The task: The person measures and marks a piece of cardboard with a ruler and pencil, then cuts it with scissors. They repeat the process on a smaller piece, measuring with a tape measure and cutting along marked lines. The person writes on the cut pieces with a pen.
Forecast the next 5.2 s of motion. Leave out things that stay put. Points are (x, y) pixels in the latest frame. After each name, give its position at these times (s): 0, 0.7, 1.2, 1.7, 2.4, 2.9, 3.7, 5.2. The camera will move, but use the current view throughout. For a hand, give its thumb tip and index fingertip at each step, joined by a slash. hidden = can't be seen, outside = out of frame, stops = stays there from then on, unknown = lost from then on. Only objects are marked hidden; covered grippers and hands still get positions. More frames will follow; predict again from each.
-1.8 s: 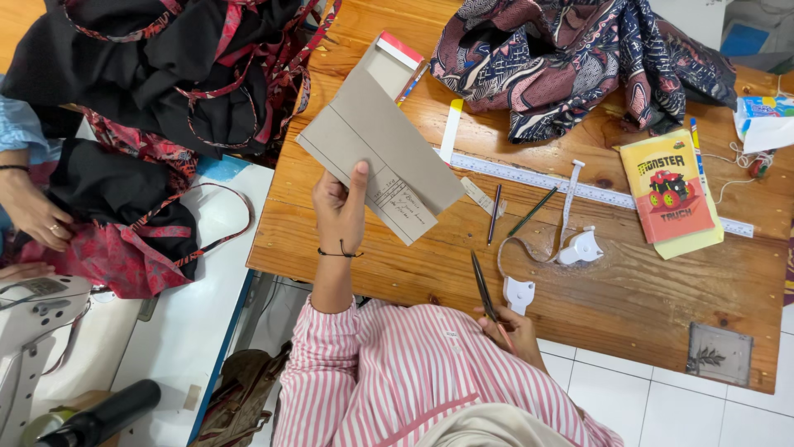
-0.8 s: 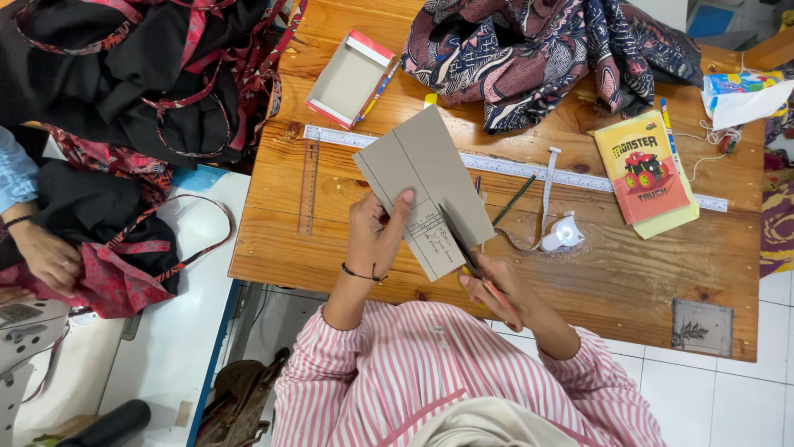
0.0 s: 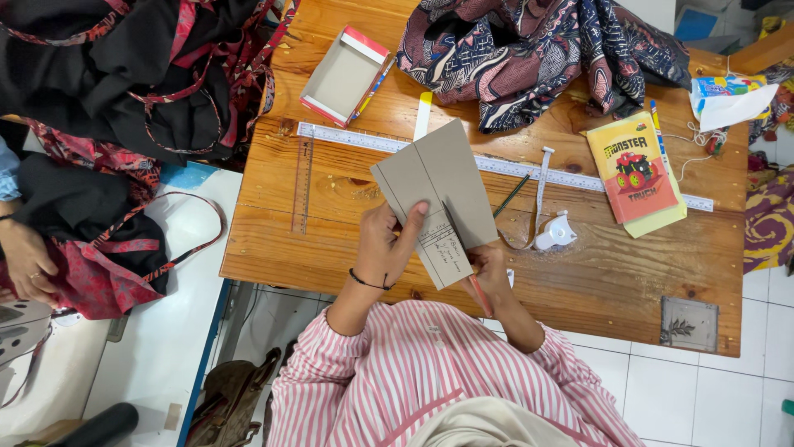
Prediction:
large grey cardboard sheet: (437, 196) (437, 198) (435, 197) (434, 198) (434, 197) (368, 149) (388, 165) (411, 170)
scissors with yellow and pink handles: (468, 266) (468, 266) (467, 266) (467, 266) (467, 264) (501, 239) (496, 226) (446, 251)
left hand: (425, 207)/(416, 217) (424, 210)/(416, 219) (423, 209)/(415, 219) (423, 210)/(414, 221) (420, 206)/(415, 217) (348, 176)/(362, 172) (380, 199)/(362, 183) (407, 208)/(399, 195)
right hand: (448, 266)/(452, 256) (446, 262)/(451, 250) (449, 260)/(452, 248) (447, 260)/(451, 246) (447, 260)/(453, 246) (478, 256)/(477, 238) (475, 231)/(475, 219) (420, 275)/(432, 247)

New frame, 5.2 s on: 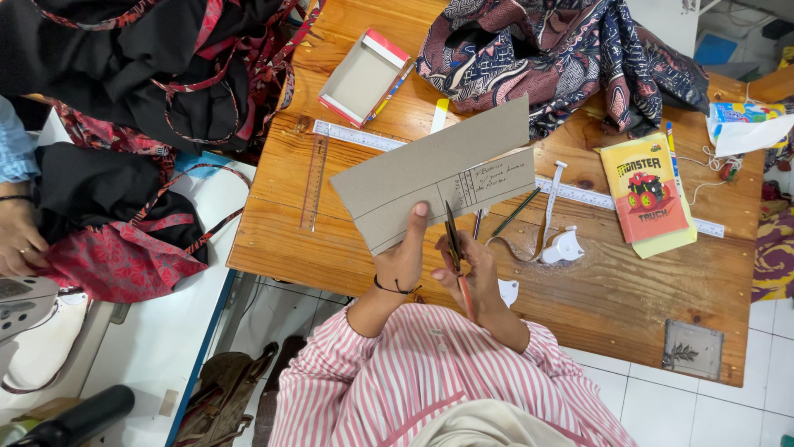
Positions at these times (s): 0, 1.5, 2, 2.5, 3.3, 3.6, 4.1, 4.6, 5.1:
right hand: (430, 275)/(442, 249) (428, 271)/(445, 245) (431, 264)/(444, 247) (432, 262)/(445, 249) stops

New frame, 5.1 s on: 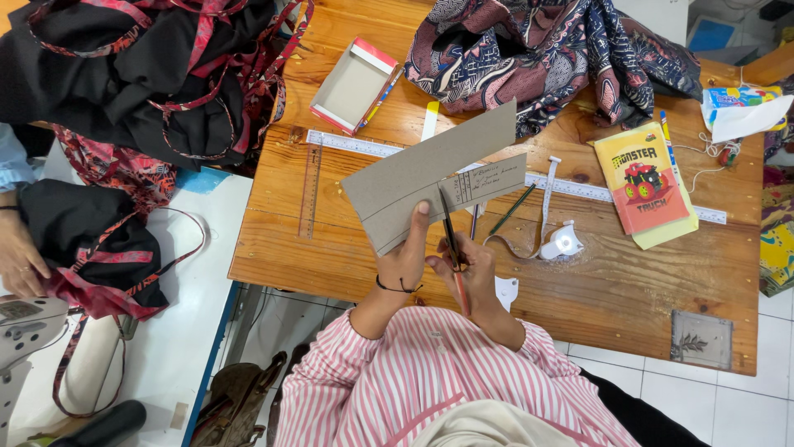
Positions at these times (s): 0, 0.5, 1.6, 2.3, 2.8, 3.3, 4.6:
large grey cardboard sheet: (422, 171) (424, 178) (428, 182) (430, 182) (431, 186) (432, 187) (439, 191)
left hand: (425, 207)/(420, 200) (428, 210)/(423, 203) (433, 214)/(431, 210) (434, 214)/(430, 209) (432, 215)/(430, 212) (433, 217)/(433, 217) (441, 223)/(440, 224)
right hand: (426, 258)/(443, 252) (427, 257)/(443, 249) (434, 254)/(446, 247) (431, 252)/(447, 248) (430, 253)/(444, 244) (430, 251)/(446, 244) (440, 246)/(446, 236)

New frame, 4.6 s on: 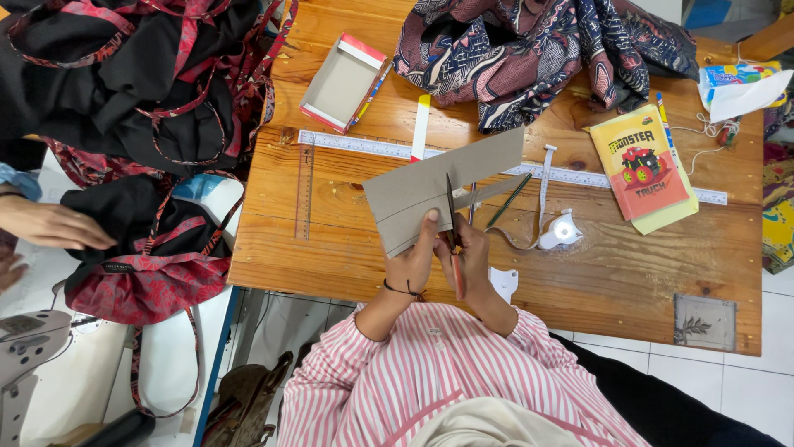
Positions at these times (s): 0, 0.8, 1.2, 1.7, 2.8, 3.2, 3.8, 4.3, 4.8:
large grey cardboard sheet: (429, 183) (357, 172) stops
small cardboard card with handwriting: (488, 192) (430, 223) (430, 223) (432, 229) (427, 251) stops
scissors with yellow and pink handles: (455, 236) (425, 272) (440, 276) (534, 180) (525, 196) stops
white tape measure with extended tape: (504, 282) (504, 282) (504, 282) (504, 282) (509, 311) (507, 291) (517, 281) (514, 273) (512, 273)
white retracted tape measure: (561, 231) (561, 231) (561, 231) (561, 231) (570, 242) (594, 244) stops
left hand: (433, 215)/(433, 215) (359, 177)/(338, 174) (409, 220)/(407, 198) (419, 241)/(418, 222) (540, 261)/(545, 252) (575, 224)/(570, 220) (407, 260)/(397, 233) (413, 263)/(409, 243) (411, 253)/(406, 240)
right hand: (435, 237)/(440, 227) (425, 280)/(429, 261) (436, 282)/(434, 262) (529, 184)/(538, 165) (559, 244)/(580, 231) (578, 246)/(568, 234) (523, 250)/(527, 247) (436, 259)/(440, 259) (440, 251)/(445, 251)

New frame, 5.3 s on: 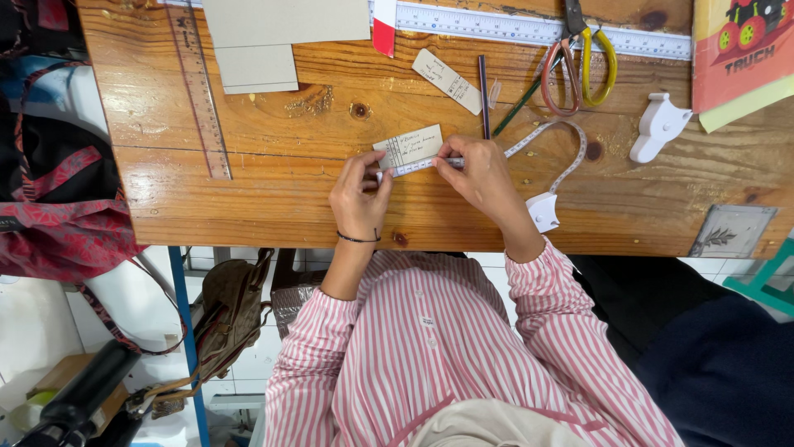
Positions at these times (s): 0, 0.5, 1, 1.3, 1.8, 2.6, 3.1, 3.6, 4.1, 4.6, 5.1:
dark purple pen: (484, 98) (484, 98) (483, 95) (461, 109) stops
right hand: (434, 161)/(441, 158) (437, 161)/(444, 157) (443, 162)/(451, 157) (451, 158)/(460, 152) (452, 157)/(462, 150) (452, 157)/(463, 152) (452, 157)/(463, 152) (452, 158)/(463, 152) (452, 158)/(463, 153) (453, 158)/(463, 152) (447, 163)/(460, 159)

